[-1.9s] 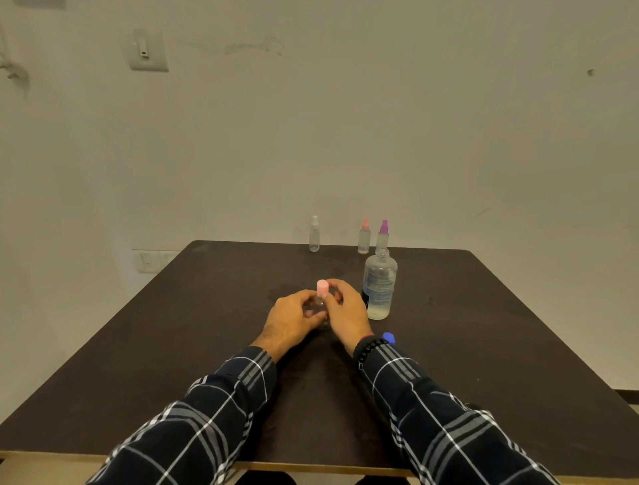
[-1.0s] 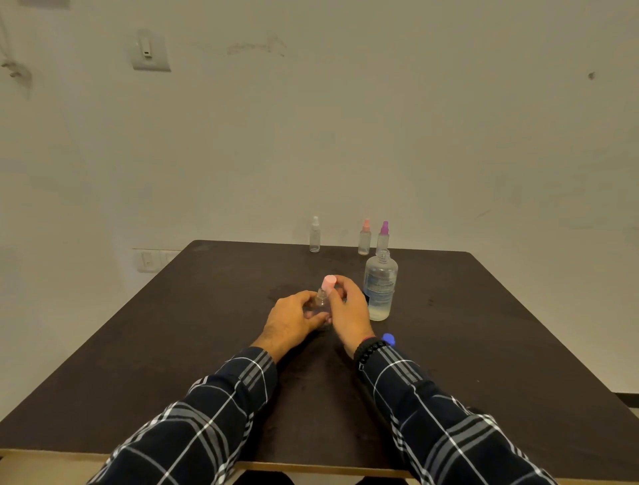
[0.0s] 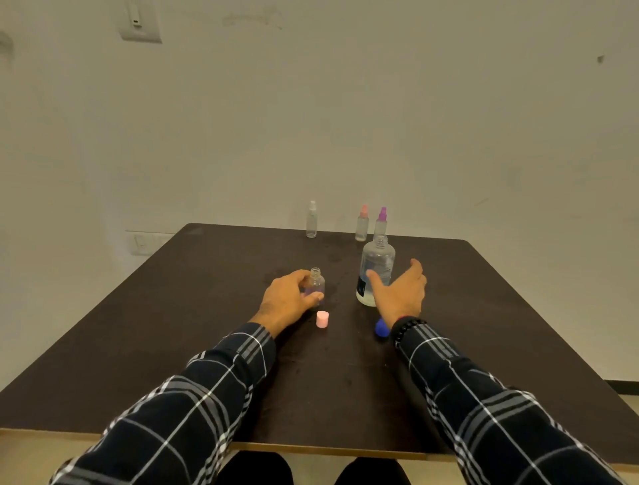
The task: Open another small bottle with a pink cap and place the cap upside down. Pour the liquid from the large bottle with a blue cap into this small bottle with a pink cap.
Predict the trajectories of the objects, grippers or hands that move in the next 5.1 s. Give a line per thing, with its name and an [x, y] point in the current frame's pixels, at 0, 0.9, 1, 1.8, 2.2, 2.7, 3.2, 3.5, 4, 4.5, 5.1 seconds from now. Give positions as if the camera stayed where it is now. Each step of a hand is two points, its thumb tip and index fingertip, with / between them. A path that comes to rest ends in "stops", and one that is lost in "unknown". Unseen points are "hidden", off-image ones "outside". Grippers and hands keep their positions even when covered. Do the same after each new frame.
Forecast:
large clear bottle with blue label: [375, 272] [350, 272] [349, 273] [345, 272] [343, 271] [343, 270] [343, 270] [344, 271] [345, 271] stops
right hand: [370, 272]/[411, 262] [346, 292]/[355, 256] [347, 293]/[354, 255] [349, 291]/[350, 256] [346, 290]/[348, 255] [348, 287]/[348, 252] [348, 288]/[347, 254] [345, 289]/[346, 256] [347, 289]/[347, 256] [352, 284]/[347, 250] [356, 280]/[349, 245]

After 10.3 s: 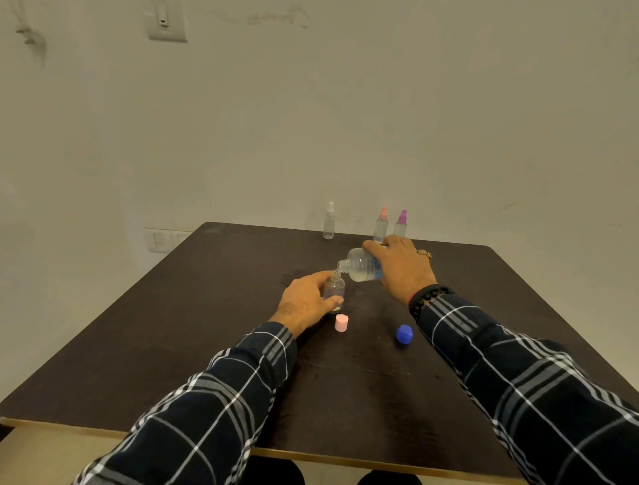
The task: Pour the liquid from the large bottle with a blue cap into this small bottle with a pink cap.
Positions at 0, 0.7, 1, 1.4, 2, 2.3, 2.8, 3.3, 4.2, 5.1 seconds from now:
right hand: [378, 277]/[368, 243] [378, 277]/[367, 243] [378, 275]/[367, 243] [378, 275]/[367, 243] [378, 275]/[367, 244] [379, 276]/[367, 244] [378, 275]/[367, 244] [379, 274]/[367, 243] [377, 275]/[367, 244] [371, 289]/[371, 254]

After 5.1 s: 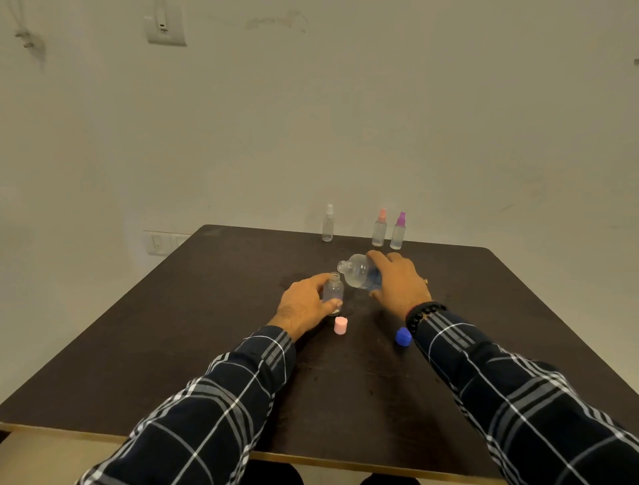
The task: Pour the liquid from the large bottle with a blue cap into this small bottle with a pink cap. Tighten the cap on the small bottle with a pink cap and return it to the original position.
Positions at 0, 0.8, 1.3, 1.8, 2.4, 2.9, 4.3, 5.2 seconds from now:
small clear bottle with purple label: [333, 293] [334, 293] [334, 292] [333, 295] [331, 295] [329, 293] [333, 296] [356, 241]
pink cap: [340, 325] [340, 325] [340, 321] [340, 272] [335, 273] [335, 272] [334, 275] [357, 226]
large clear bottle with blue label: [363, 272] [381, 274] [385, 263] [385, 263] [385, 263] [385, 263] [383, 270] [385, 262]
left hand: [340, 301]/[331, 273] [340, 300]/[328, 271] [338, 299]/[329, 271] [340, 300]/[329, 272] [338, 298]/[336, 280] [340, 297]/[333, 277] [340, 302]/[330, 273] [362, 246]/[355, 232]
right hand: [370, 292]/[370, 256] [362, 287]/[393, 265] [326, 324]/[339, 316] [342, 272]/[342, 259] [328, 276]/[346, 272] [333, 269]/[338, 259] [362, 273]/[391, 256] [364, 274]/[386, 256]

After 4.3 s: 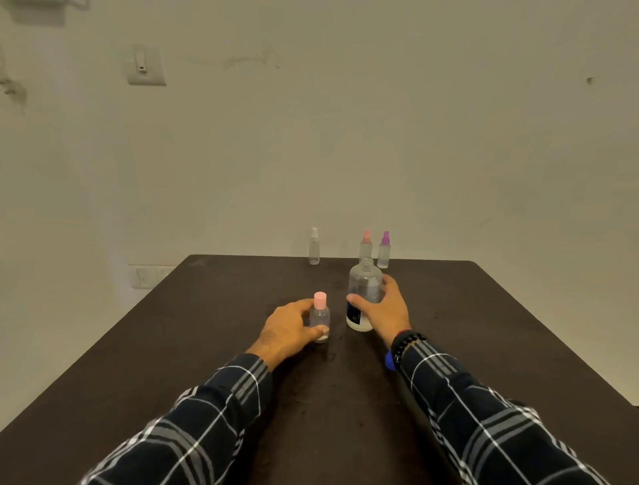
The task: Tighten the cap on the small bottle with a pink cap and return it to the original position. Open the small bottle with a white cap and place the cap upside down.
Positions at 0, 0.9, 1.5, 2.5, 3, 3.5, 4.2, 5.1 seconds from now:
small clear bottle with purple label: [319, 322] [342, 262] [345, 255] stops
pink cap: [319, 300] [342, 248] [345, 241] stops
large clear bottle with blue label: [364, 294] [369, 278] [363, 268] [354, 265] [353, 262] [356, 277] [355, 304] [355, 304]
slim clear spray bottle: [315, 252] [315, 252] [315, 252] [315, 252] [318, 242] [311, 273] [312, 322] [315, 328]
white spray cap with tube: [315, 232] [315, 232] [315, 232] [315, 232] [317, 233] [310, 254] [312, 294] [315, 298]
left hand: [327, 328]/[316, 299] [348, 267]/[340, 254] [348, 256]/[340, 247] [322, 243]/[309, 238] [323, 249]/[312, 242] [317, 271]/[307, 266] [315, 316]/[311, 303] [318, 321]/[315, 303]
right hand: [347, 297]/[376, 277] [350, 297]/[371, 277] [350, 299]/[371, 278] [350, 300]/[370, 279] [351, 300]/[371, 279] [350, 302]/[373, 281] [306, 302]/[317, 300] [312, 305]/[313, 299]

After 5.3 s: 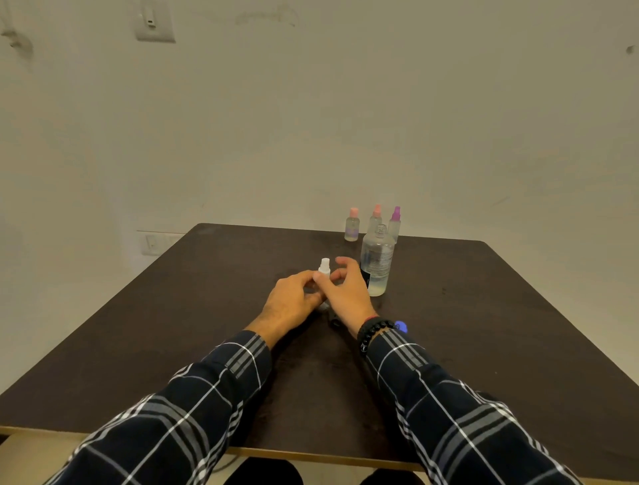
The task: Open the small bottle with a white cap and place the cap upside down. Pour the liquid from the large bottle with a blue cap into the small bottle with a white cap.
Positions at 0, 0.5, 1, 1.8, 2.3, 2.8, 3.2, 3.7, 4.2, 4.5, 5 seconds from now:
large clear bottle with blue label: [376, 261] [376, 261] [376, 261] [376, 261] [376, 261] [376, 261] [376, 261] [376, 261] [350, 257] [340, 265] [331, 268]
white spray cap with tube: [324, 267] [323, 266] [323, 267] [324, 265] [354, 235] [371, 233] [347, 285] [332, 297] stops
right hand: [316, 272]/[333, 260] [313, 274]/[333, 261] [315, 276]/[330, 268] [325, 272]/[321, 263] [352, 238]/[346, 237] [368, 238]/[359, 246] [345, 287]/[357, 303] [365, 265]/[398, 244] [357, 273]/[374, 237] [355, 287]/[355, 249] [349, 286]/[345, 252]

